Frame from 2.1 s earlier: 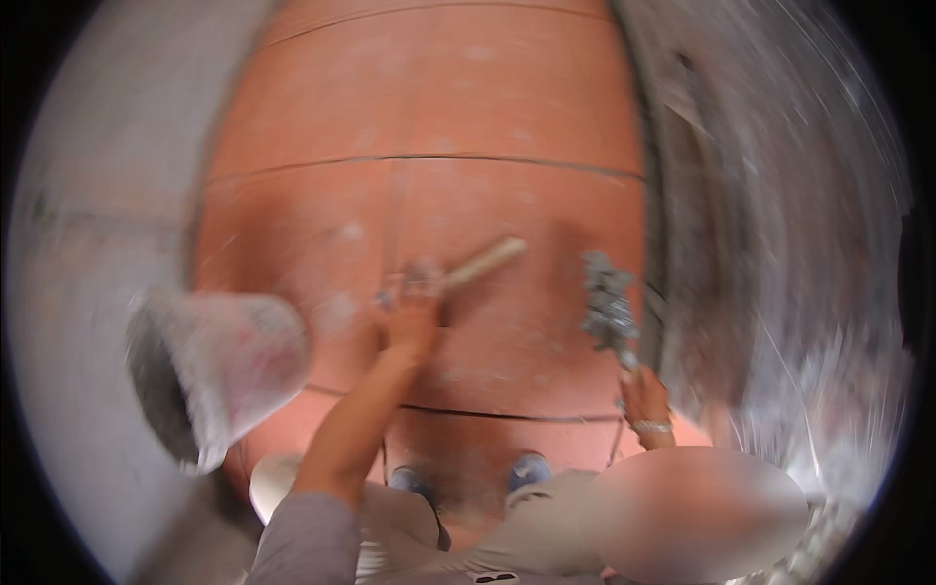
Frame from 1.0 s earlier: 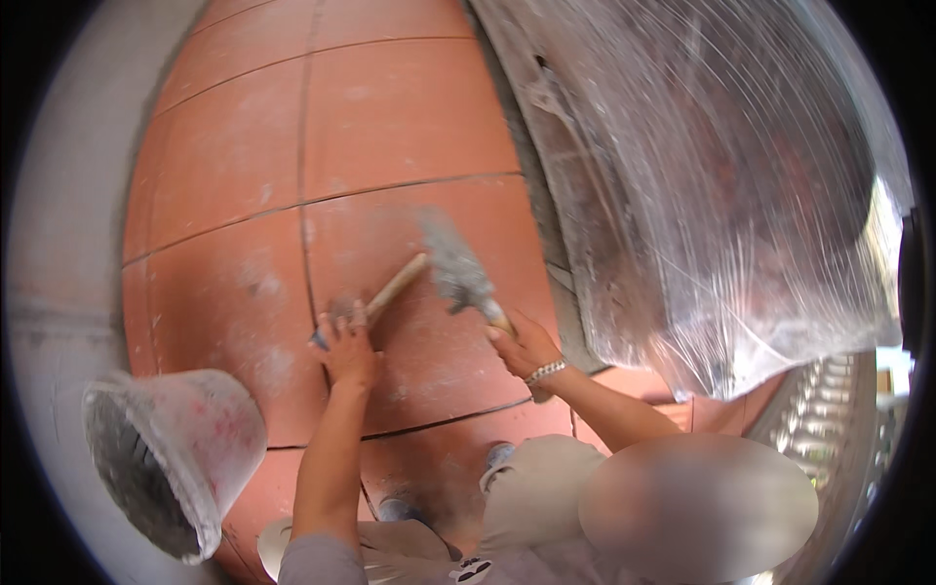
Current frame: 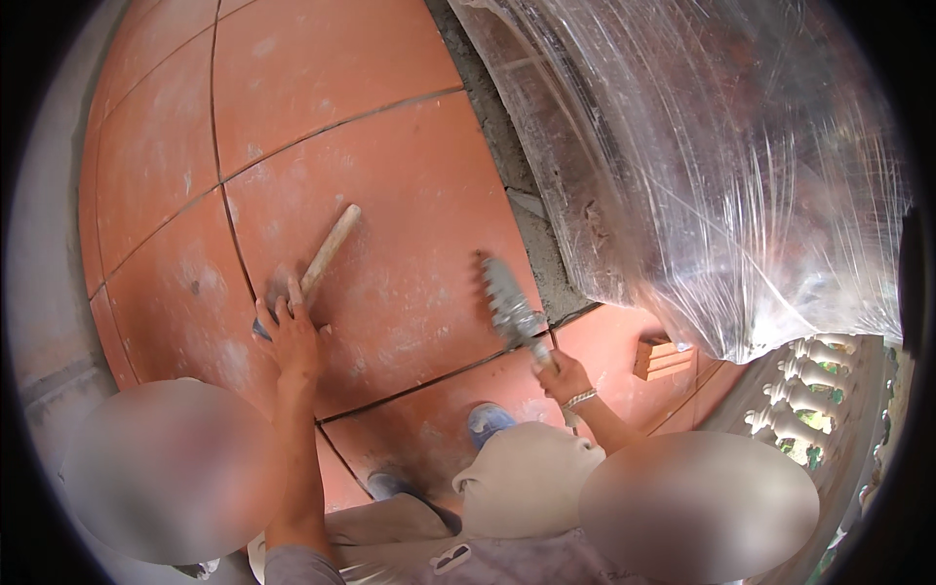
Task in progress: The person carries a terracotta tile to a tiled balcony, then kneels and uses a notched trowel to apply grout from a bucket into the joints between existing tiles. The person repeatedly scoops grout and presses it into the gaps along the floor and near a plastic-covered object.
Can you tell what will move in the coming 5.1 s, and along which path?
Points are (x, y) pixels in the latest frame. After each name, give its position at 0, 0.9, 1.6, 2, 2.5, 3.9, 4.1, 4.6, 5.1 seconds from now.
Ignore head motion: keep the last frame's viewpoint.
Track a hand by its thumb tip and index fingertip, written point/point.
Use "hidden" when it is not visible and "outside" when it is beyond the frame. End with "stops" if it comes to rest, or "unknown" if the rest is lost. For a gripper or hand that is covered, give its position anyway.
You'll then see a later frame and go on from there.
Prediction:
notched trowel with wooden handle: (524, 328) (486, 341) (486, 341) (467, 334) (483, 334) (551, 363) (562, 372) (618, 332) (618, 328)
right hand: (533, 364)/(540, 366) (535, 216)/(539, 204) (164, 529)/(103, 438) (463, 346)/(474, 316) (509, 373)/(520, 356) (568, 406)/(579, 397) (579, 416)/(591, 406) (647, 360)/(647, 351) (640, 354)/(643, 350)

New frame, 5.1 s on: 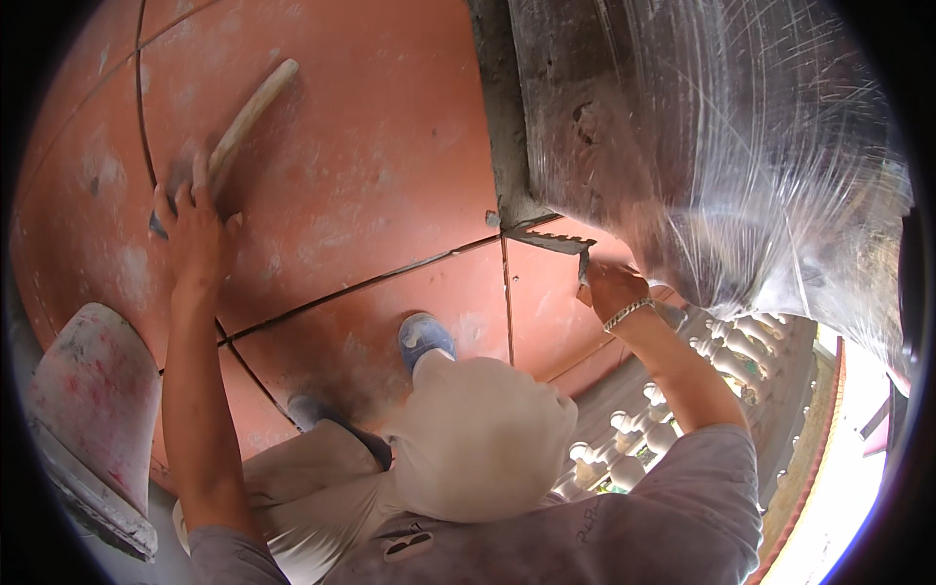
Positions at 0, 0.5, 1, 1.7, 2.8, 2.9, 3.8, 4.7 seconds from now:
notched trowel with wooden handle: (567, 247) (571, 246) (599, 242) (573, 239) (568, 244) (567, 250) outside (515, 131)
right hand: (596, 281)/(599, 276) (601, 283)/(603, 277) (620, 279)/(627, 268) (595, 281)/(608, 262) (593, 282)/(603, 273) (585, 288)/(593, 279) (453, 30)/(457, 29) (500, 167)/(510, 181)

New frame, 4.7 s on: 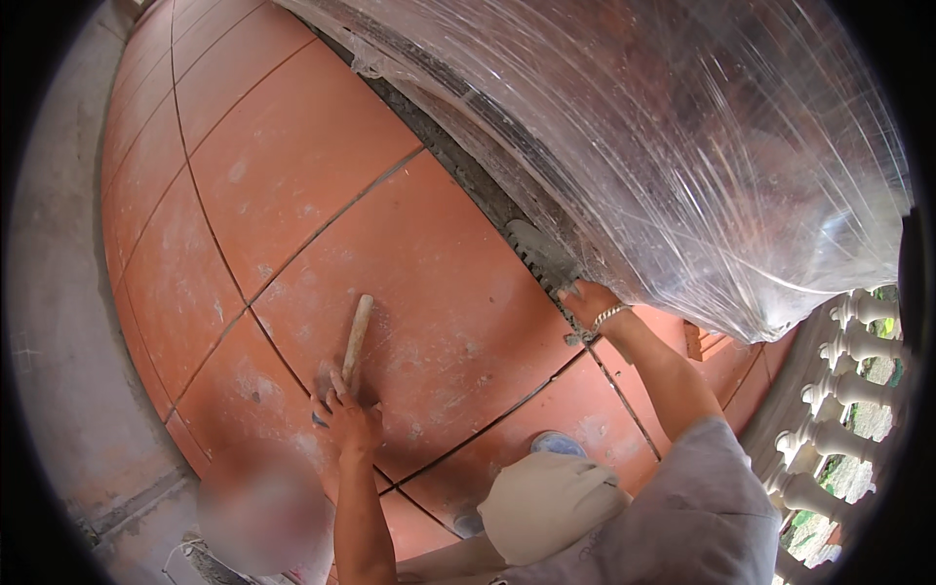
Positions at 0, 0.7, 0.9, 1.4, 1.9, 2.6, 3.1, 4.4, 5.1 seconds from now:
notched trowel with wooden handle: (550, 263) (539, 246) (531, 241) (523, 223) (511, 216) (502, 208) (478, 177) (196, 406) (323, 248)
right hand: (558, 294)/(577, 296) (545, 275)/(564, 258) (541, 269)/(560, 259) (524, 245)/(545, 235) (521, 237)/(541, 231) (515, 225)/(531, 218) (488, 193)/(507, 185) (254, 433)/(251, 419) (353, 308)/(360, 297)

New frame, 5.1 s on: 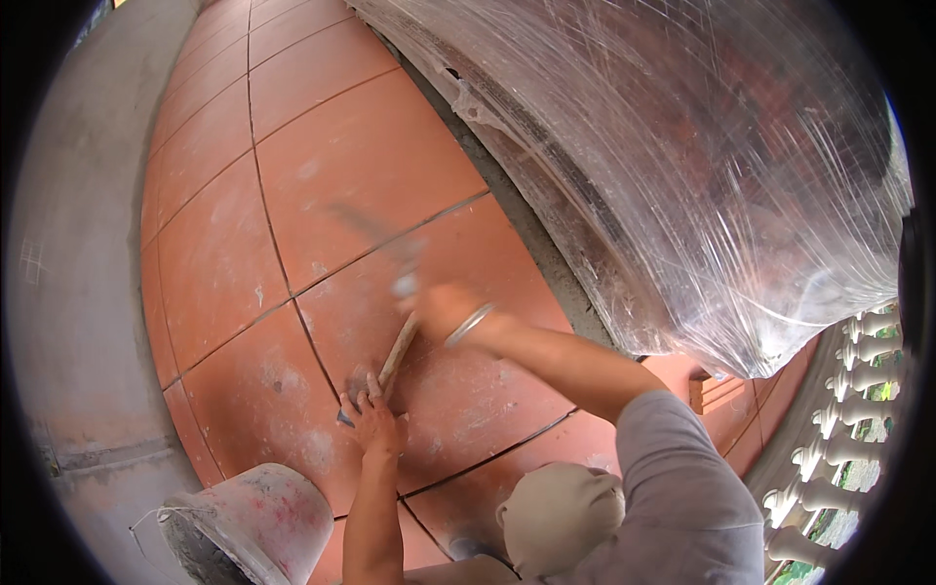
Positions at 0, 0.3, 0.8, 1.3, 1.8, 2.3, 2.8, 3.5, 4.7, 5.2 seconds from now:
notched trowel with wooden handle: (392, 257) (518, 206) (541, 259) (551, 292) (540, 249) (534, 257) (529, 228) (566, 307) (625, 412) (660, 382)
right hand: (410, 317)/(415, 309) (512, 247)/(520, 241) (541, 296)/(540, 293) (545, 328)/(551, 322) (526, 280)/(538, 276) (529, 293)/(540, 288) (517, 246)/(527, 242) (564, 352)/(566, 344) (648, 440)/(656, 428) (662, 426)/(674, 417)

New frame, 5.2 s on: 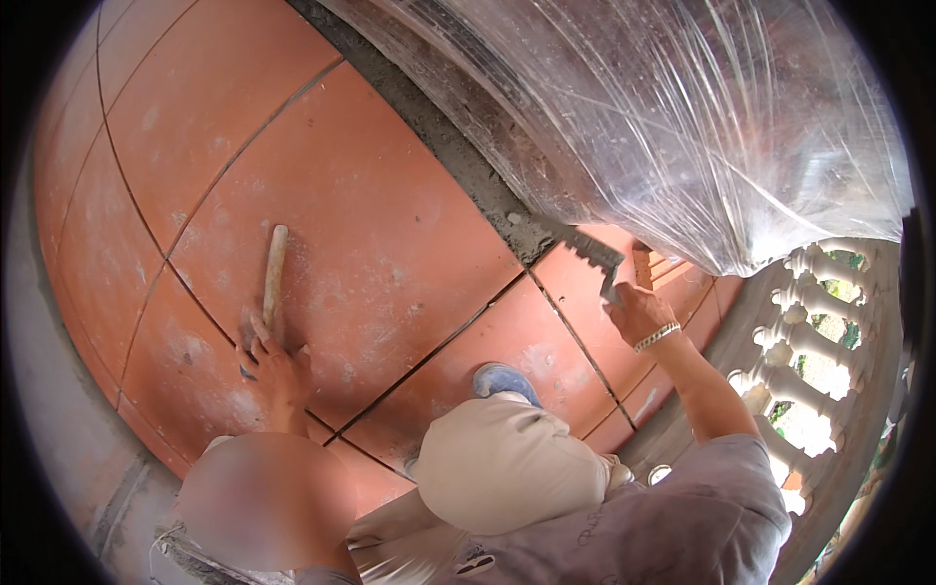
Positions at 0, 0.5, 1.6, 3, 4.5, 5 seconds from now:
notched trowel with wooden handle: (597, 257) (603, 296) (582, 224) (456, 185) (329, 42) (262, 31)
rubber mallet with wooden handle: (271, 304) (271, 304) (271, 304) (271, 304) (96, 248) (92, 238)
right hand: (606, 311)/(619, 299) (622, 327)/(635, 323) (609, 258)/(619, 251) (477, 239)/(490, 221) (334, 73)/(376, 80) (256, 39)/(303, 41)

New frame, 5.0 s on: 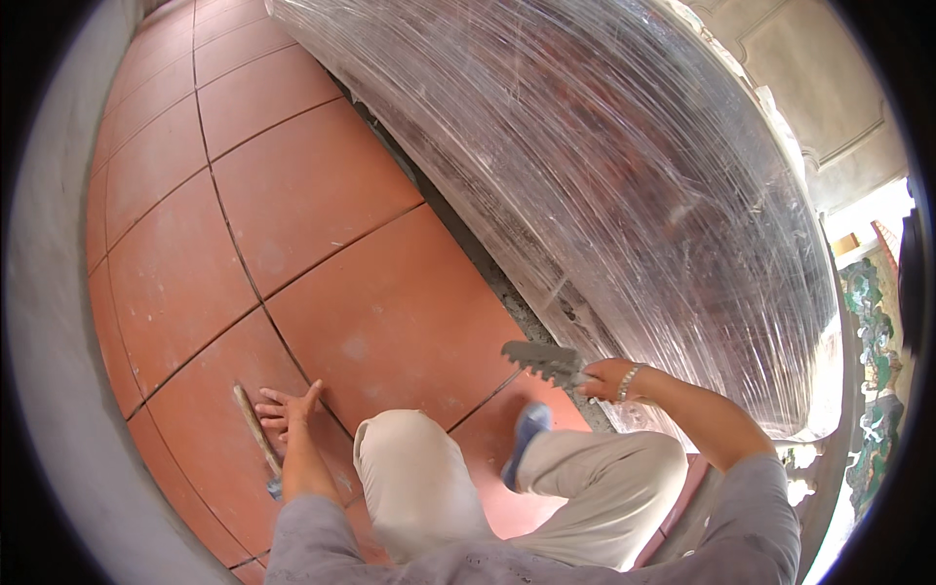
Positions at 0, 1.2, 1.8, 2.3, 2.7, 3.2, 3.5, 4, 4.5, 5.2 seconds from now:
notched trowel with wooden handle: (556, 367) (460, 252) (539, 362) (514, 331) (558, 377) (536, 349) (481, 276) (474, 265) (493, 288) (540, 353)
left hand: (321, 387)/(262, 391) (306, 414)/(255, 400) (300, 418)/(251, 404) (294, 418)/(249, 396) (296, 416)/(251, 398) (296, 422)/(253, 398) (297, 421)/(254, 397) (300, 423)/(256, 399) (299, 421)/(256, 398) (292, 422)/(251, 396)
right hand: (579, 390)/(589, 389) (466, 269)/(470, 261) (546, 381)/(552, 373) (524, 363)/(531, 357) (557, 395)/(562, 387) (538, 368)/(544, 358) (484, 301)/(492, 295) (478, 291)/(486, 283) (497, 313)/(504, 304) (538, 373)/(549, 365)

